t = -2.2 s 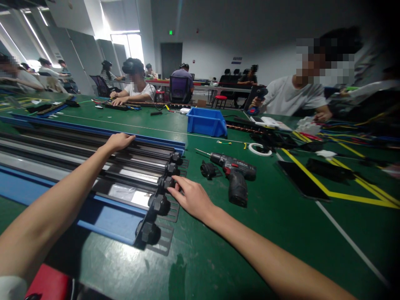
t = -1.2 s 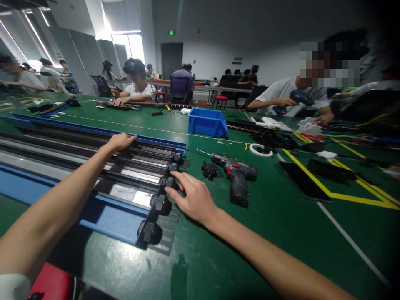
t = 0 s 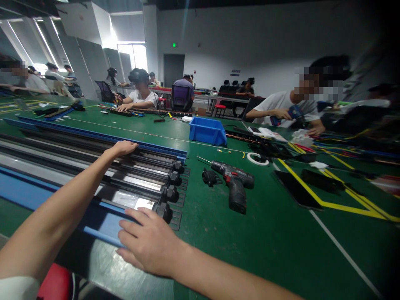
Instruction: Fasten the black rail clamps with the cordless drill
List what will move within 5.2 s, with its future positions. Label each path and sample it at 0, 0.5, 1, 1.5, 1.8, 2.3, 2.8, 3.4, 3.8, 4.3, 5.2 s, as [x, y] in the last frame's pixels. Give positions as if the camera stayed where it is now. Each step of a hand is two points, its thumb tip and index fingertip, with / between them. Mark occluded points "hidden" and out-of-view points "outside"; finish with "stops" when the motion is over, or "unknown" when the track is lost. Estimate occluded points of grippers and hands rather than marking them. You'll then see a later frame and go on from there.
black rail clamp: [210, 178] [210, 178] [210, 178] [210, 178] [210, 178] [210, 178] [210, 177] [209, 176] [209, 175] [192, 168] [189, 167]
left hand: [138, 145]/[134, 147] [134, 147]/[131, 151] [132, 148]/[129, 153] [131, 150]/[128, 155] [131, 150]/[127, 156] [131, 150]/[127, 156] [132, 151]/[127, 155] [160, 159]/[152, 164] [166, 165]/[157, 171] stops
right hand: [118, 259]/[124, 237] [108, 278]/[117, 252] [99, 290]/[108, 263] outside/[101, 273] outside/[101, 277] outside/[103, 272] [205, 177]/[199, 169] [213, 179]/[203, 166] [214, 179]/[207, 170] [196, 178]/[192, 165] [192, 183]/[188, 167]

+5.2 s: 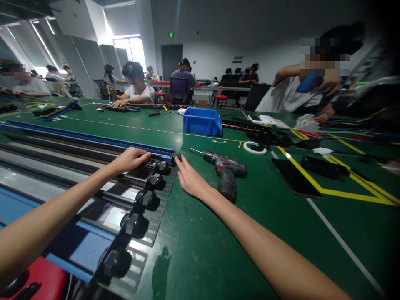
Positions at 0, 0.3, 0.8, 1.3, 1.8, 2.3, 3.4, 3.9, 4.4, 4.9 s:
black and red cordless drill: [226, 171] [226, 171] [226, 171] [226, 171] [226, 171] [224, 169] [239, 189] stops
small screw: hidden hidden hidden hidden hidden hidden [236, 159] [209, 145] [189, 151] hidden
right hand: [180, 173]/[176, 158] [179, 173]/[176, 157] [181, 173]/[176, 157] [181, 173]/[176, 157] [182, 173]/[175, 157] [224, 151]/[224, 153] [237, 160]/[237, 160] [210, 144]/[211, 147] [193, 156]/[189, 152] [191, 159]/[187, 156]

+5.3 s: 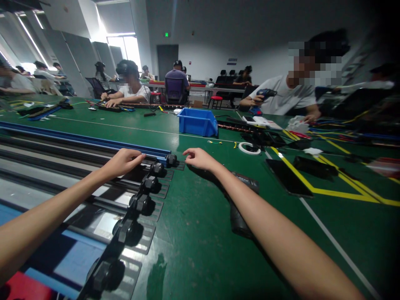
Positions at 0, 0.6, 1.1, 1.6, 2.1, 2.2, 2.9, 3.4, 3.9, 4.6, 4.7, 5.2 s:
black and red cordless drill: [240, 197] [240, 197] [240, 197] [240, 197] [241, 193] [240, 193] [281, 171] [254, 204] [235, 168] [220, 156] stops
left hand: [144, 158]/[136, 165] [145, 158]/[136, 165] [144, 158]/[135, 165] [144, 158]/[135, 165] [144, 158]/[134, 165] [144, 158]/[134, 165] [143, 157]/[132, 163] [144, 157]/[133, 164] [151, 148]/[146, 152] [170, 156]/[164, 161] [171, 156]/[166, 160] [170, 158]/[170, 152]
right hand: [188, 162]/[183, 157] [189, 161]/[184, 157] [186, 160]/[184, 156] [220, 153]/[224, 163] [231, 194]/[243, 215] [228, 194]/[238, 209] [265, 185]/[261, 183] [245, 186]/[224, 189] [237, 164]/[220, 173] [219, 156]/[212, 164] stops

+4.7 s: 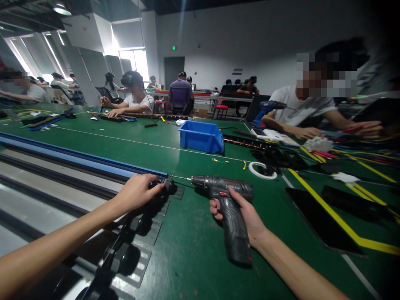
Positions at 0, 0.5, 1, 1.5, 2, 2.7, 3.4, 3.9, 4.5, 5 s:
black and red cordless drill: [228, 201] [227, 201] [227, 200] [227, 200] [226, 200] [224, 199] [223, 199] [251, 212] [322, 269] [331, 278]
left hand: [164, 184]/[160, 186] [164, 187]/[164, 177] [164, 186]/[157, 189] [163, 187]/[154, 191] stops
right hand: [225, 189]/[215, 200] [225, 190]/[216, 198] [224, 190]/[216, 198] [224, 190]/[215, 197] [223, 190]/[215, 198] [218, 189]/[212, 201] [217, 189]/[211, 202] [247, 199]/[235, 207] [310, 245]/[292, 241] [313, 249]/[298, 243]

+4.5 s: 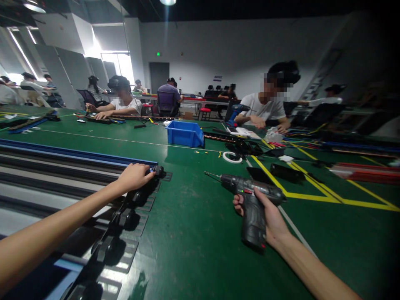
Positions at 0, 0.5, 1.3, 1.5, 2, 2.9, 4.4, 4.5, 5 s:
black and red cordless drill: [252, 198] [255, 201] [254, 202] [252, 203] [251, 201] [251, 203] [221, 181] stops
small screw: hidden hidden [194, 177] [194, 177] [194, 177] hidden [198, 172] [201, 173] [171, 166]
left hand: [156, 172]/[148, 175] [156, 173]/[148, 176] [156, 173]/[147, 176] [156, 173]/[147, 175] [156, 173]/[147, 176] [156, 173]/[148, 176] [198, 183]/[196, 178] [199, 182]/[199, 180] [169, 168]/[169, 170]
right hand: [251, 192]/[242, 192] [252, 193]/[245, 192] [251, 194]/[242, 192] [250, 195]/[240, 193] [248, 196]/[239, 196] [247, 197]/[236, 197] [222, 175]/[215, 176] stops

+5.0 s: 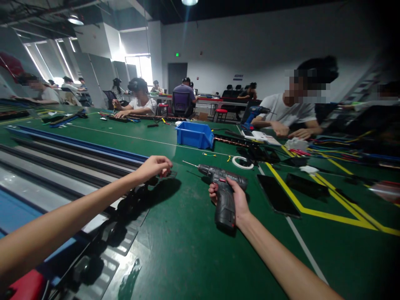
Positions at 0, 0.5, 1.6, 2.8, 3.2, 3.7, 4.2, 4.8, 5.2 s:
black and red cordless drill: [224, 186] [211, 195] [210, 198] [204, 195] [203, 193] stops
small screw: [173, 165] [157, 165] [159, 170] [156, 175] [158, 174] [159, 175] [158, 175] hidden hidden
left hand: [172, 167]/[172, 169] [156, 165]/[156, 165] [158, 168]/[158, 169] [154, 168]/[159, 167] [158, 167]/[154, 172] [161, 167]/[150, 173] stops
right hand: [224, 179]/[218, 182] [210, 188]/[202, 191] [210, 189]/[200, 195] [203, 187]/[195, 194] [201, 184]/[193, 190] [200, 183]/[193, 191] [197, 183]/[193, 190] stops

